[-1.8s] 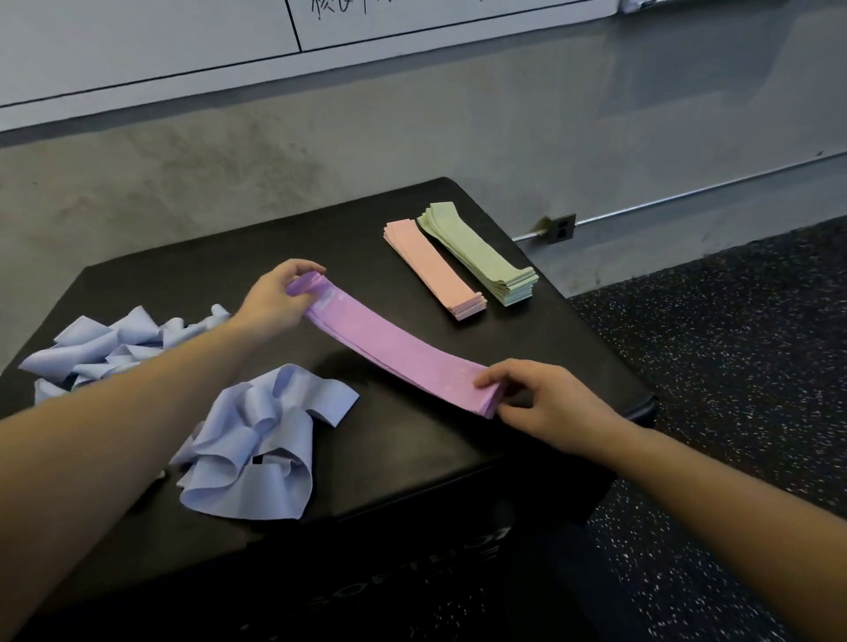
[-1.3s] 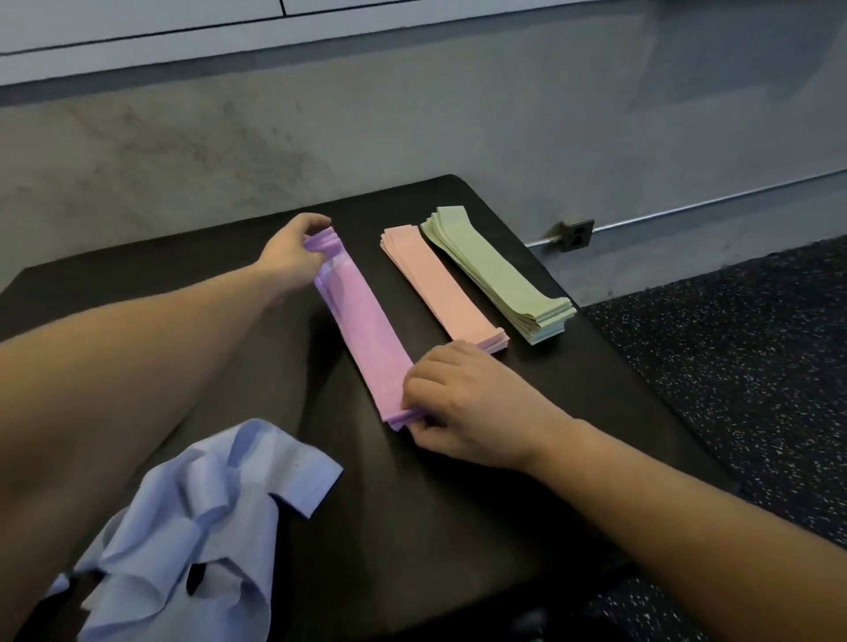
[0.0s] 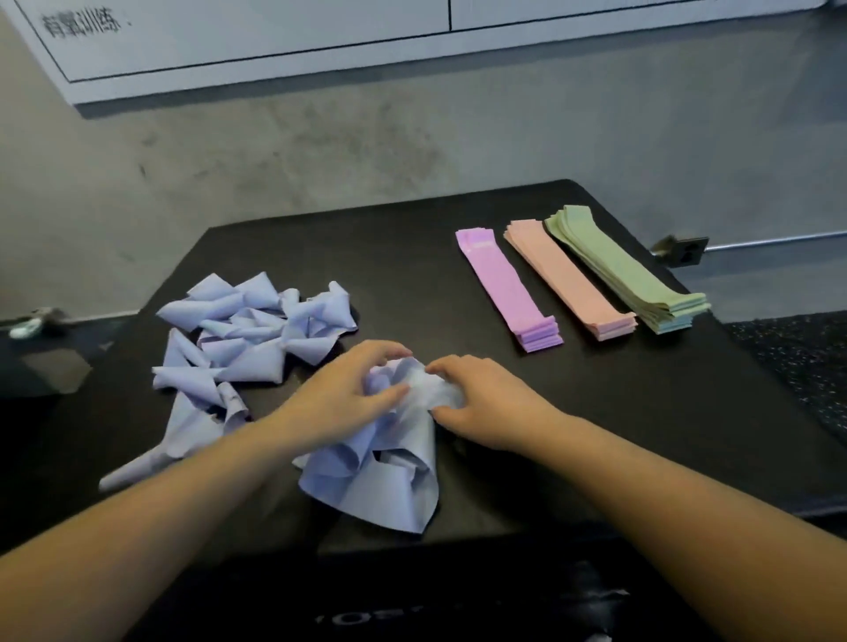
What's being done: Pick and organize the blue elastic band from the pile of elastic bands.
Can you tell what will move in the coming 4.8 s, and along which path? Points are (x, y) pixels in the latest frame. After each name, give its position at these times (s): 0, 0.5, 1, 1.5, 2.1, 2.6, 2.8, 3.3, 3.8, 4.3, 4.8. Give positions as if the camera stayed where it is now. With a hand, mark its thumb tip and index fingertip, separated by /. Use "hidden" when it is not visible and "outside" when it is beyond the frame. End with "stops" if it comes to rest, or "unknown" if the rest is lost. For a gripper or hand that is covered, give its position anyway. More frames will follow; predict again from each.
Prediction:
blue elastic band: (423, 393) (431, 383) (423, 399) (411, 417) (474, 434) (490, 439) (503, 413) (491, 450) (454, 486) (542, 614) outside
left hand: (410, 387)/(413, 356) (399, 441)/(386, 435) (372, 425)/(357, 432) (344, 410)/(358, 384) (310, 363)/(330, 359) (504, 448)/(496, 362) (486, 429)/(479, 412) (437, 397)/(441, 402) (451, 438)/(464, 438) (629, 554)/outside (592, 500)/(609, 467)
right hand: (432, 408)/(424, 367) (473, 371)/(466, 374) (458, 341)/(456, 348) (443, 442)/(441, 420) (500, 403)/(472, 403) (530, 404)/(492, 373) (585, 379)/(575, 334) (656, 641)/(623, 378) outside/(490, 557) (664, 412)/(615, 424) (710, 465)/(781, 412)

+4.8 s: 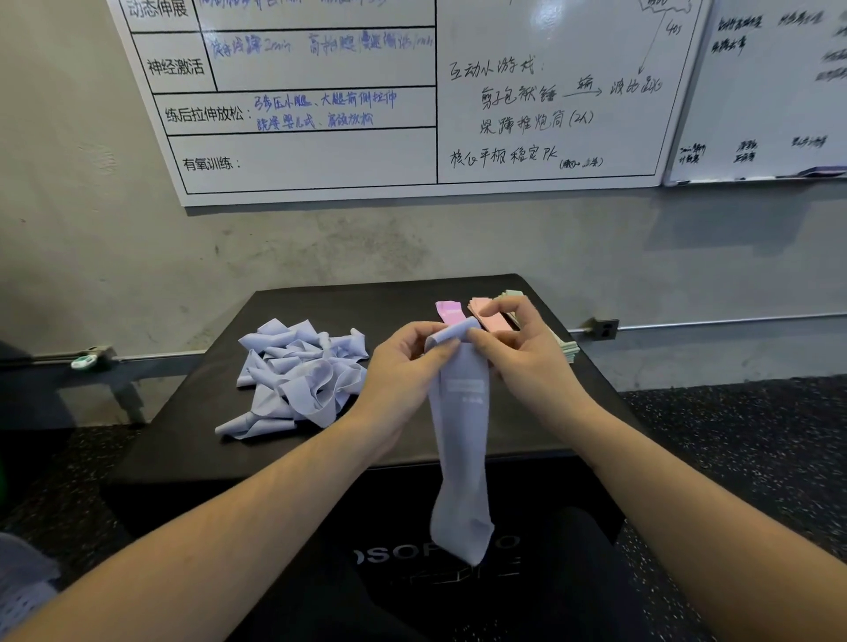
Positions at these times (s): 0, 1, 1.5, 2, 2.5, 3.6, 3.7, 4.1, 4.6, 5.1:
blue elastic band: (462, 430) (465, 430) (432, 384) (429, 393) (429, 404) stops
blue elastic band: hidden hidden hidden hidden hidden (339, 384) (341, 380) (354, 375) (367, 369) (380, 346)
left hand: (454, 341)/(457, 334) (454, 351)/(465, 356) (422, 328)/(420, 328) (418, 347)/(414, 340) (401, 356)/(405, 352) (329, 391)/(327, 397) (321, 387)/(325, 399) (329, 390)/(320, 405) (301, 392)/(289, 408) (313, 396)/(339, 377)
right hand: (472, 329)/(480, 317) (470, 328)/(470, 325) (442, 422)/(445, 391) (439, 430)/(435, 428) (439, 417)/(435, 407) (360, 380)/(364, 372) (358, 373)/(366, 365) (377, 348)/(362, 343) (388, 344)/(397, 339) (411, 314)/(409, 303)

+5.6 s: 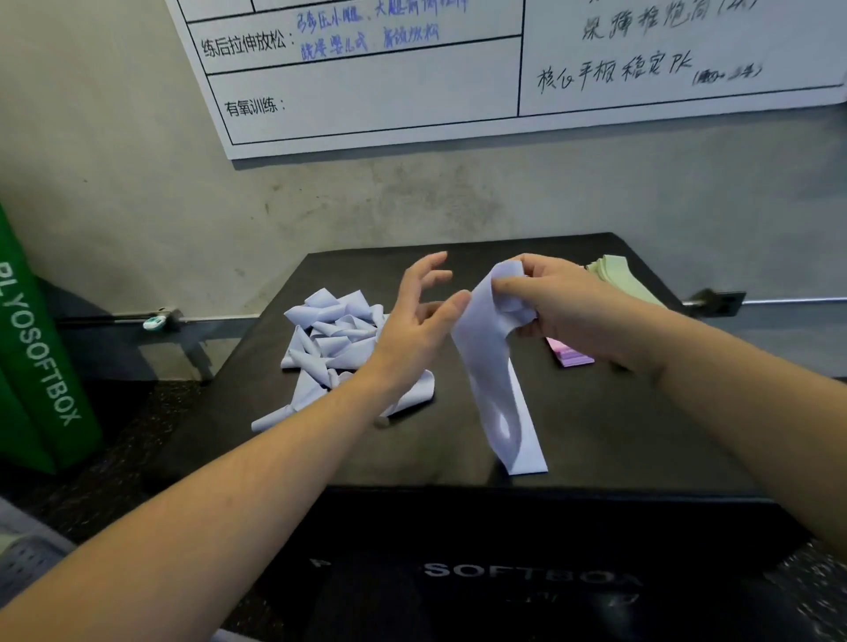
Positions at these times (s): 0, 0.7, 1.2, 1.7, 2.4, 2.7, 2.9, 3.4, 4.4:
blue elastic band: (490, 355) (524, 405) (564, 365) (529, 370) (493, 354) (503, 367) (507, 372) (500, 396) (511, 420)
left hand: (462, 295)/(450, 258) (527, 290)/(520, 292) (553, 278)/(518, 271) (500, 262)/(511, 256) (454, 271)/(455, 277) (469, 296)/(464, 297) (479, 303)/(472, 302) (487, 316)/(480, 315) (384, 392)/(381, 381)
right hand: (495, 296)/(490, 297) (548, 275)/(548, 273) (578, 232)/(552, 233) (526, 346)/(527, 340) (551, 430)/(536, 423) (552, 452)/(540, 444) (546, 443)/(541, 435) (524, 472)/(525, 465) (493, 411)/(484, 381)

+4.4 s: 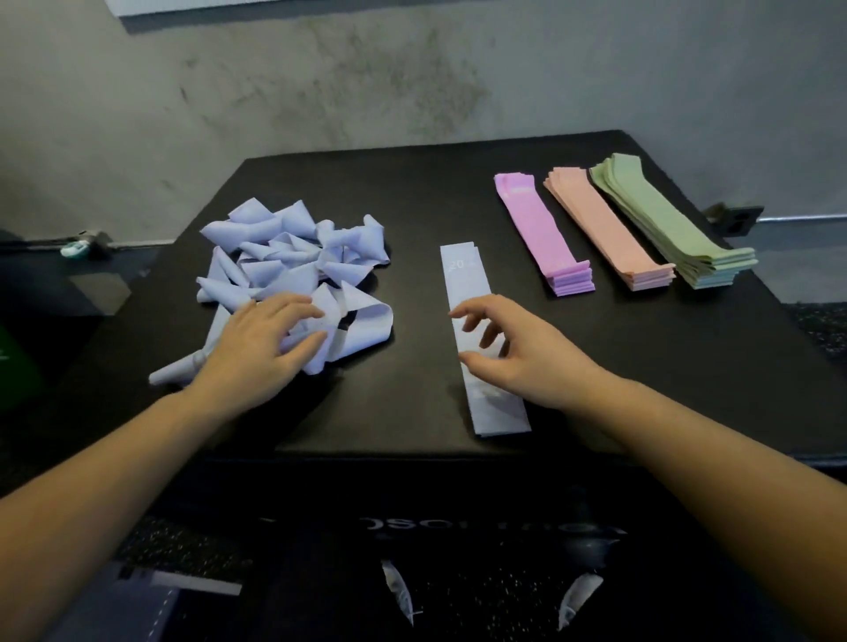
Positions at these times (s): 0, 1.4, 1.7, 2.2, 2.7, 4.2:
blue elastic band: (351, 322) (388, 333) (416, 326) (446, 309) (451, 337) (499, 436)
left hand: (320, 333)/(320, 317) (301, 330)/(306, 313) (394, 345)/(370, 256) (437, 299)/(463, 302) (425, 341)/(449, 319) (476, 434)/(446, 406)
right hand: (461, 355)/(449, 317) (402, 319)/(372, 276) (424, 323)/(394, 251) (528, 257)/(492, 247) (542, 402)/(523, 363) (814, 584)/(722, 479)

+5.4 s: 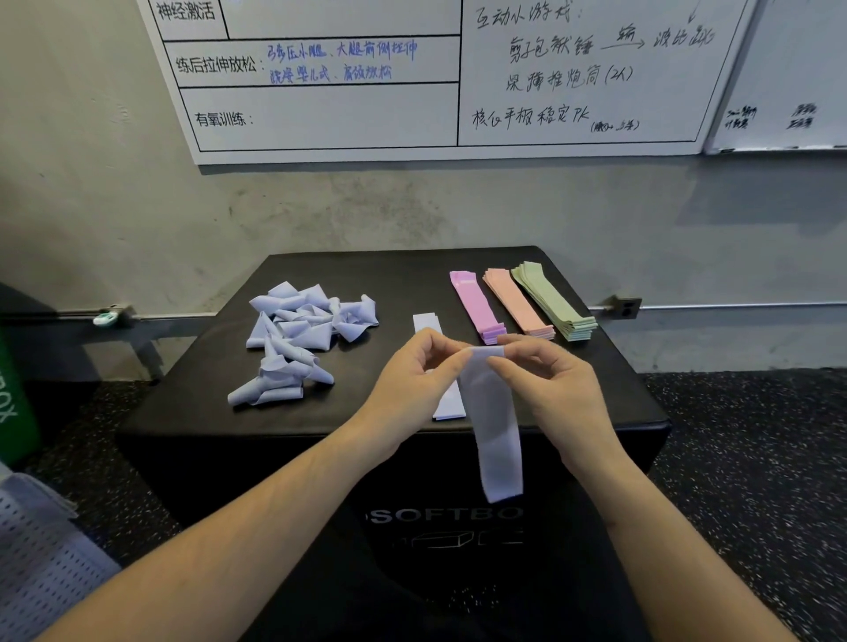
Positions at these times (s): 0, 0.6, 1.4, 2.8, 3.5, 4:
blue elastic band: (494, 421) (461, 386) (446, 341) (439, 387) stops
left hand: (467, 349)/(464, 357) (451, 304)/(456, 305) (413, 273)/(414, 273) (388, 338)/(393, 335) (337, 358)/(333, 347) (338, 350)/(331, 340)
right hand: (491, 361)/(494, 355) (464, 388)/(467, 384) (479, 425)/(458, 397) (452, 376)/(445, 377) (359, 344)/(352, 320) (349, 326)/(350, 323)

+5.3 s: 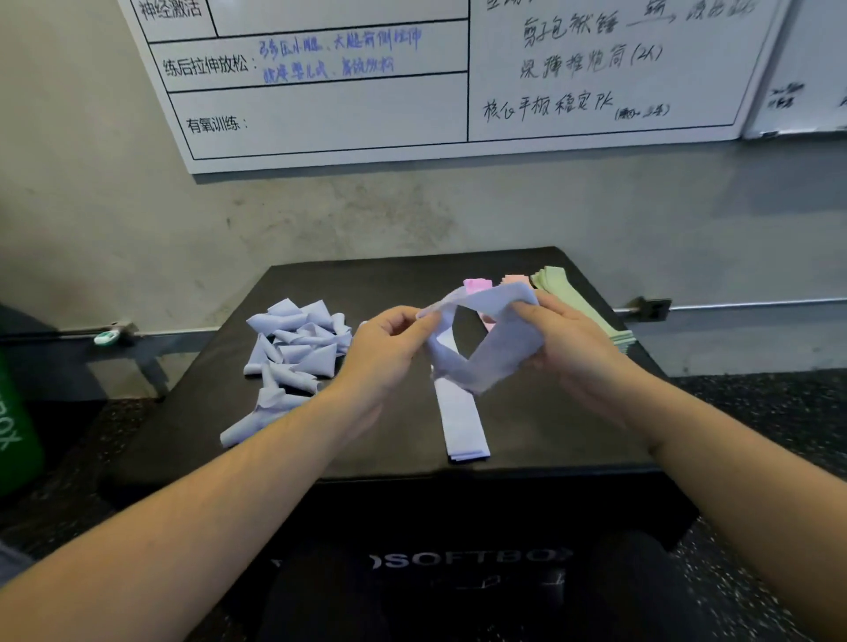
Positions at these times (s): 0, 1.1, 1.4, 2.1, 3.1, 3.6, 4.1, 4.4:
blue elastic band: (483, 334) (494, 431) (508, 412) (484, 420) (484, 418) (458, 362) (462, 346) (465, 367)
left hand: (439, 311)/(444, 326) (504, 334)/(476, 348) (502, 344)/(501, 361) (482, 342)/(491, 363) (482, 335)/(494, 334) (417, 300)/(439, 295) (423, 284)/(418, 281) (433, 304)/(428, 300)
right hand: (514, 305)/(496, 293) (542, 331)/(532, 330) (560, 307)/(545, 306) (506, 327)/(511, 305) (487, 343)/(493, 313) (500, 421)/(501, 370) (533, 448)/(507, 425) (505, 443)/(503, 438)

